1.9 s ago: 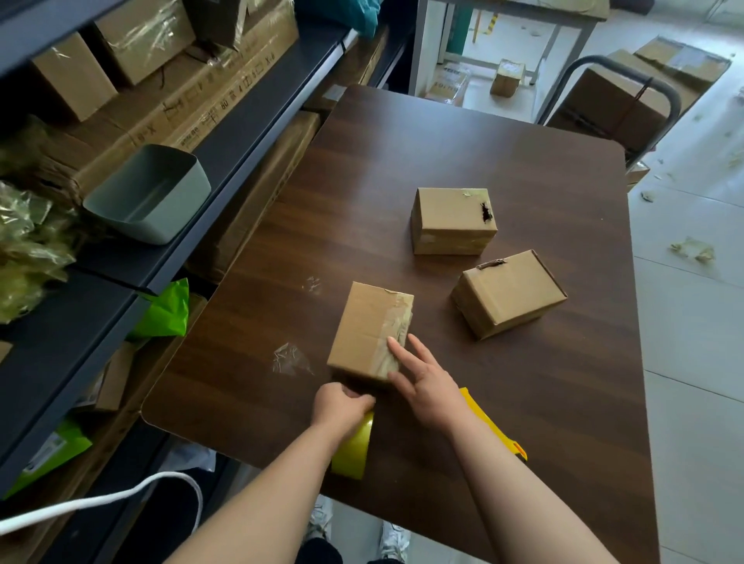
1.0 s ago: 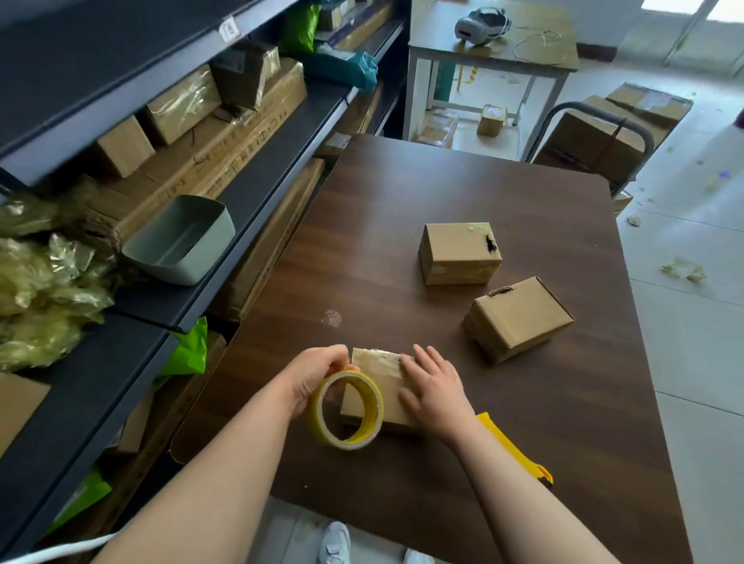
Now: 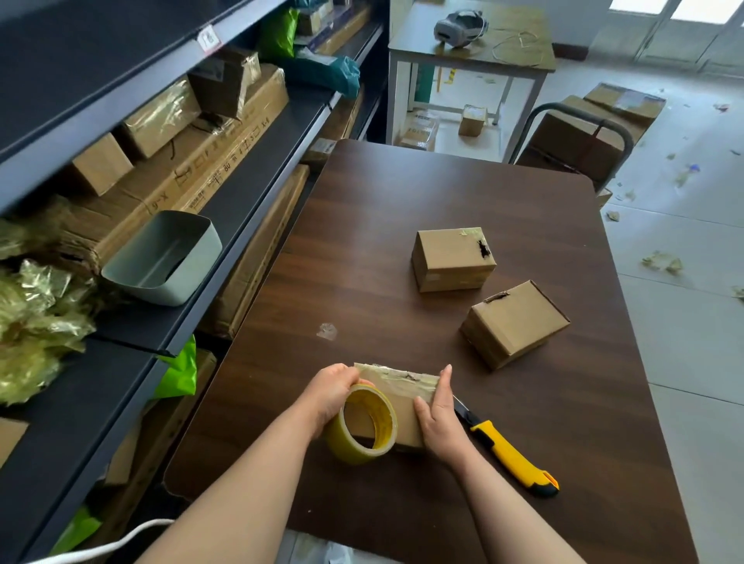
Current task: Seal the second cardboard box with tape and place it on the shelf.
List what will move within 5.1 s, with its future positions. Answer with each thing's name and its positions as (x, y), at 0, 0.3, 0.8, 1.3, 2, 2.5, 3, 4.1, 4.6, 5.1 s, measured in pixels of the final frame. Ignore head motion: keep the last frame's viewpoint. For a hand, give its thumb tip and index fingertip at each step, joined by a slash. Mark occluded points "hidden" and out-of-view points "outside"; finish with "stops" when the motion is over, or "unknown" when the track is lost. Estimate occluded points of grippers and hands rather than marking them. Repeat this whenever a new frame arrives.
small taped cardboard box with shipping label: (393, 407) (393, 410) (393, 410) (393, 410) (393, 410) (393, 410) (393, 409) (397, 409) (387, 404) (378, 386)
yellowish roll of packing tape: (362, 424) (371, 390) (392, 363) (469, 388) (466, 396) (464, 395) (462, 403) (485, 423) (478, 424) (451, 383)
left hand: (357, 372)/(364, 385) (348, 350)/(351, 354) (363, 331)/(359, 337) (334, 350)/(330, 354) (353, 359)/(348, 367) (345, 363)/(346, 374) (380, 380)/(350, 353) (378, 384)/(357, 353) (451, 430)/(398, 365) (394, 382)/(360, 336)
right hand: (413, 398)/(444, 364) (414, 383)/(435, 348) (393, 362)/(395, 367) (450, 360)/(470, 380) (445, 372)/(470, 389) (442, 370)/(468, 386) (440, 375)/(459, 384) (472, 392)/(488, 409) (472, 394)/(482, 412) (438, 351)/(458, 373)

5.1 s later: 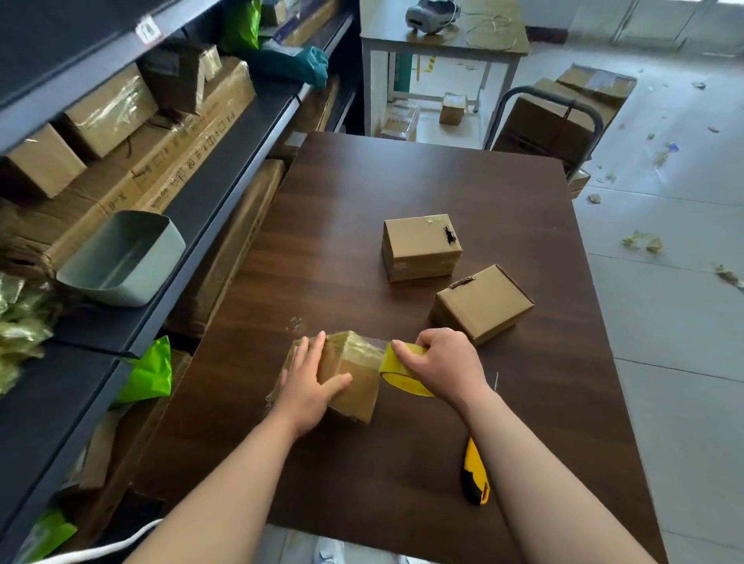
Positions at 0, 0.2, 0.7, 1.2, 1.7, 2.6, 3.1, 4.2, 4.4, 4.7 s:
small taped cardboard box with shipping label: (342, 376) (335, 372) (315, 366) (297, 351) (334, 349) (344, 372) (332, 373) (349, 376) (353, 371) (376, 383)
yellowish roll of packing tape: (408, 369) (406, 369) (372, 366) (345, 366) (421, 352) (420, 384) (396, 386) (406, 362) (414, 361) (440, 342)
left hand: (353, 371)/(321, 327) (338, 367)/(313, 327) (309, 356)/(296, 320) (333, 367)/(270, 309) (326, 351)/(288, 316) (322, 366)/(302, 343) (307, 363)/(291, 342) (301, 349)/(307, 352) (327, 343)/(326, 307) (371, 417)/(372, 332)
right hand: (394, 338)/(415, 358) (386, 341)/(416, 364) (356, 344)/(386, 367) (332, 334)/(360, 360) (407, 324)/(432, 348) (400, 351)/(421, 374) (384, 354)/(400, 377) (391, 331)/(416, 355) (396, 330)/(417, 354) (421, 314)/(449, 340)

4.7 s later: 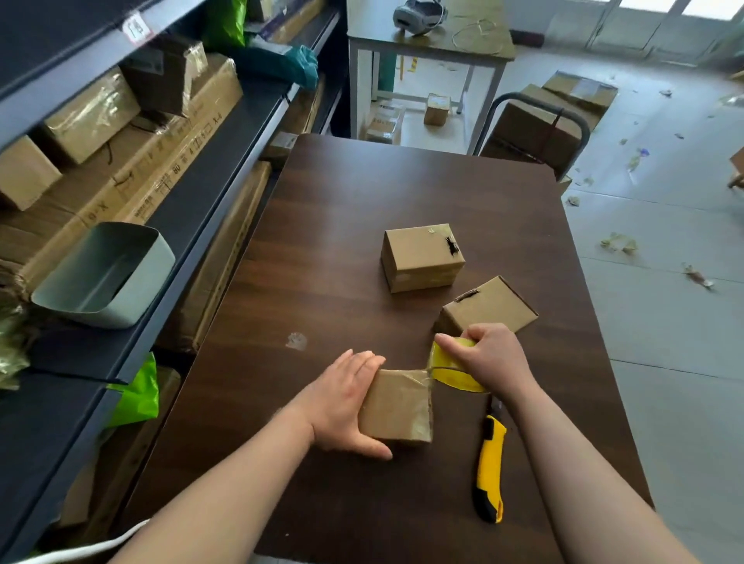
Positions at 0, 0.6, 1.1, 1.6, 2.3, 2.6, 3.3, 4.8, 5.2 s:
small taped cardboard box with shipping label: (389, 406) (384, 351) (388, 347) (388, 346) (396, 351) (391, 352) (402, 352) stops
yellowish roll of packing tape: (458, 364) (458, 389) (453, 395) (478, 391) (489, 387) (473, 427) (433, 484) stops
left hand: (389, 444)/(384, 352) (378, 386)/(347, 325) (387, 382)/(349, 319) (385, 381)/(351, 322) (383, 383)/(354, 322) (383, 386)/(357, 322) (391, 396)/(380, 404) (399, 414)/(402, 407) (392, 403)/(396, 398)
right hand: (437, 334)/(467, 361) (441, 333)/(459, 373) (425, 372)/(446, 343) (438, 365)/(456, 338) (442, 395)/(459, 375) (432, 415)/(449, 402) (422, 455)/(427, 433) (422, 395)/(417, 397) (422, 402)/(414, 407)

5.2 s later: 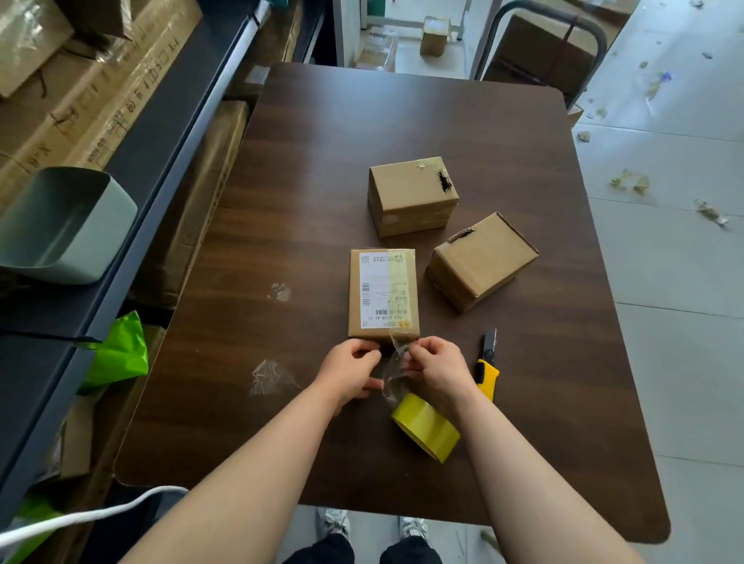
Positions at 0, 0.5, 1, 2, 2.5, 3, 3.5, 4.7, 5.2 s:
small taped cardboard box with shipping label: (384, 294) (384, 294) (388, 296) (382, 290) (381, 293) (348, 290) (393, 295) (350, 332) (351, 334)
yellowish roll of packing tape: (425, 428) (412, 409) (403, 407) (393, 405) (391, 410) (440, 392) (485, 316) (414, 330) (431, 311)
left hand: (379, 350)/(383, 346) (397, 348)/(400, 351) (396, 349)/(404, 350) (381, 331)/(379, 316) (366, 347)/(389, 291) (360, 330)/(406, 278) (399, 335)/(393, 237) (364, 377)/(354, 266) (360, 373)/(355, 264)
right hand: (411, 348)/(403, 353) (410, 347)/(407, 352) (423, 343)/(420, 349) (421, 336)/(414, 338) (386, 373)/(434, 366) (413, 382)/(432, 353) (470, 321)/(467, 282) (390, 333)/(402, 298) (399, 320)/(411, 285)

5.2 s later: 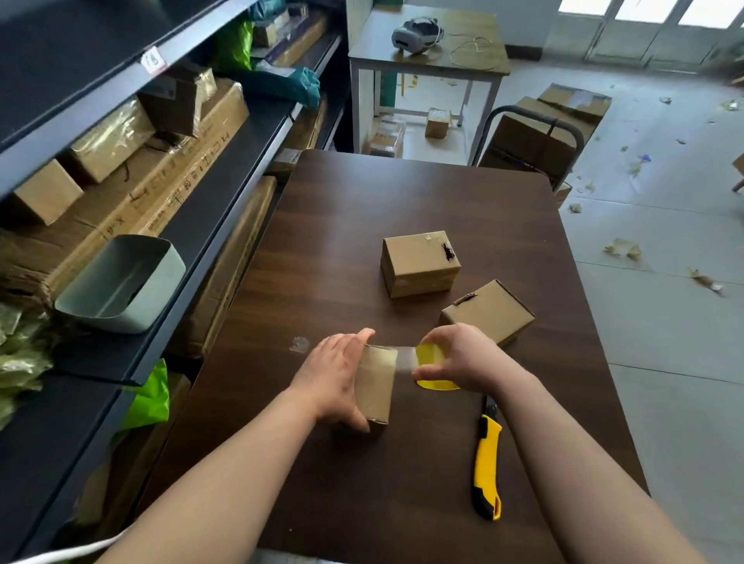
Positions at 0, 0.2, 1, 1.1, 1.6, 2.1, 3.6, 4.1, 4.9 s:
small taped cardboard box with shipping label: (369, 385) (368, 385) (368, 389) (364, 385) (353, 380) (330, 377) (324, 388) (345, 365) (363, 354)
yellowish roll of packing tape: (438, 366) (434, 371) (414, 387) (417, 375) (404, 363) (393, 361) (401, 380) (415, 393) (415, 437)
left hand: (375, 422)/(372, 323) (374, 423)/(368, 322) (377, 423)/(389, 334) (374, 415)/(381, 325) (334, 423)/(336, 333) (307, 413)/(305, 331) (302, 437)/(301, 343) (297, 382)/(310, 321) (370, 379)/(342, 334)
right hand: (411, 374)/(420, 342) (409, 381)/(420, 349) (390, 390)/(401, 359) (395, 377)/(404, 345) (389, 374)/(398, 341) (377, 363)/(387, 336) (384, 385)/(388, 358) (392, 393)/(401, 367) (408, 441)/(411, 434)

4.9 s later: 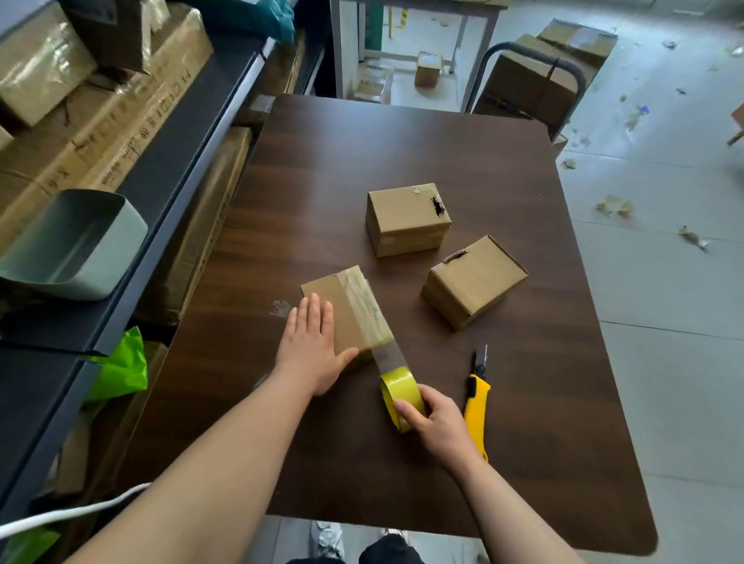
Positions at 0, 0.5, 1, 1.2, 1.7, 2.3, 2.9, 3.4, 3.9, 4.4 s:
small taped cardboard box with shipping label: (345, 316) (357, 314) (357, 314) (357, 314) (357, 314) (360, 310) (346, 320) (344, 334) (349, 344) (351, 340)
yellowish roll of packing tape: (402, 399) (405, 397) (402, 397) (401, 395) (389, 394) (348, 409) (246, 343) (251, 357) stops
yellow and black utility knife: (477, 408) (478, 406) (465, 364) (467, 362) (460, 377) (480, 396) stops
left hand: (355, 342)/(324, 295) (392, 360)/(364, 369) (393, 370)/(390, 368) (393, 365)/(391, 367) (379, 358)/(375, 366) (343, 367)/(337, 380) (270, 345)/(266, 299) (301, 327)/(295, 316) (338, 285)/(333, 266) (332, 293)/(328, 280)
right hand: (395, 403)/(398, 397) (449, 401)/(487, 389) (448, 356)/(446, 354) (424, 350)/(426, 346) (457, 376)/(458, 361) (379, 342)/(382, 310) (393, 340)/(391, 301) (401, 341)/(379, 315) (355, 282)/(359, 262) (361, 296)/(368, 289)

